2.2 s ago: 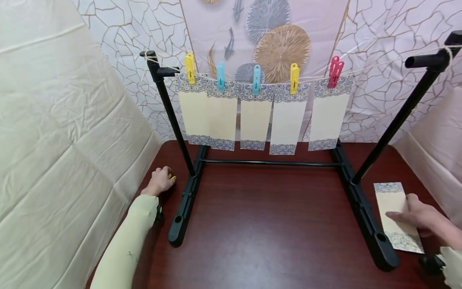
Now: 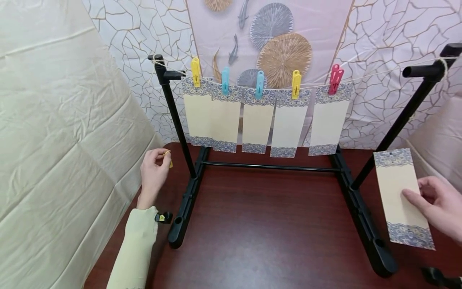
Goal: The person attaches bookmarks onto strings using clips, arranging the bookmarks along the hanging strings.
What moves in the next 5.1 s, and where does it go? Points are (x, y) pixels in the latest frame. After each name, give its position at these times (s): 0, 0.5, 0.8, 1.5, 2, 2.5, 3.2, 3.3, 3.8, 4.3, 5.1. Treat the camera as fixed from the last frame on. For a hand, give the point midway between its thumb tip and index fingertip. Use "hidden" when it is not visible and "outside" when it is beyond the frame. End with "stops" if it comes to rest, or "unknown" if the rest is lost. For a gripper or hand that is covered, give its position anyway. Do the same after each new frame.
yellow clothespin: (170, 161) (188, 147) (197, 145) (242, 134) (277, 120) (319, 103) (351, 78) (354, 72) (382, 56) hidden hidden
cream bookmark with patterned ends: (402, 197) (376, 185) (369, 179) (368, 158) (372, 145) (372, 139) (372, 134) (376, 132) (377, 123) (374, 124) (372, 117)
left hand: (175, 152) (192, 139) (203, 137) (248, 128) (285, 120) (327, 97) (359, 70) (360, 62) (386, 44) (393, 44) (396, 61)
right hand: (411, 190) (385, 179) (379, 174) (377, 156) (381, 145) (381, 138) (382, 131) (384, 130) (387, 122) (384, 122) (382, 117)

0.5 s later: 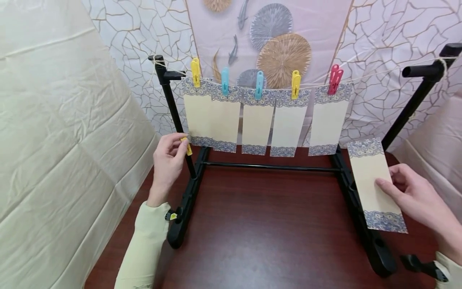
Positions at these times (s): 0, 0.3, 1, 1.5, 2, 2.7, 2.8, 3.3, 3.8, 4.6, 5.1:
yellow clothespin: (188, 147) (197, 145) (241, 134) (276, 120) (318, 103) (350, 78) (353, 73) (380, 56) hidden hidden (384, 86)
cream bookmark with patterned ends: (375, 185) (368, 179) (367, 158) (371, 145) (371, 139) (372, 134) (375, 132) (376, 123) (374, 123) (371, 117) (369, 119)
left hand: (192, 139) (203, 137) (247, 128) (285, 120) (326, 97) (358, 70) (358, 62) (385, 44) (391, 45) (395, 61) (395, 63)
right hand: (384, 178) (379, 174) (376, 156) (381, 145) (380, 138) (382, 131) (384, 130) (386, 122) (383, 122) (381, 117) (379, 119)

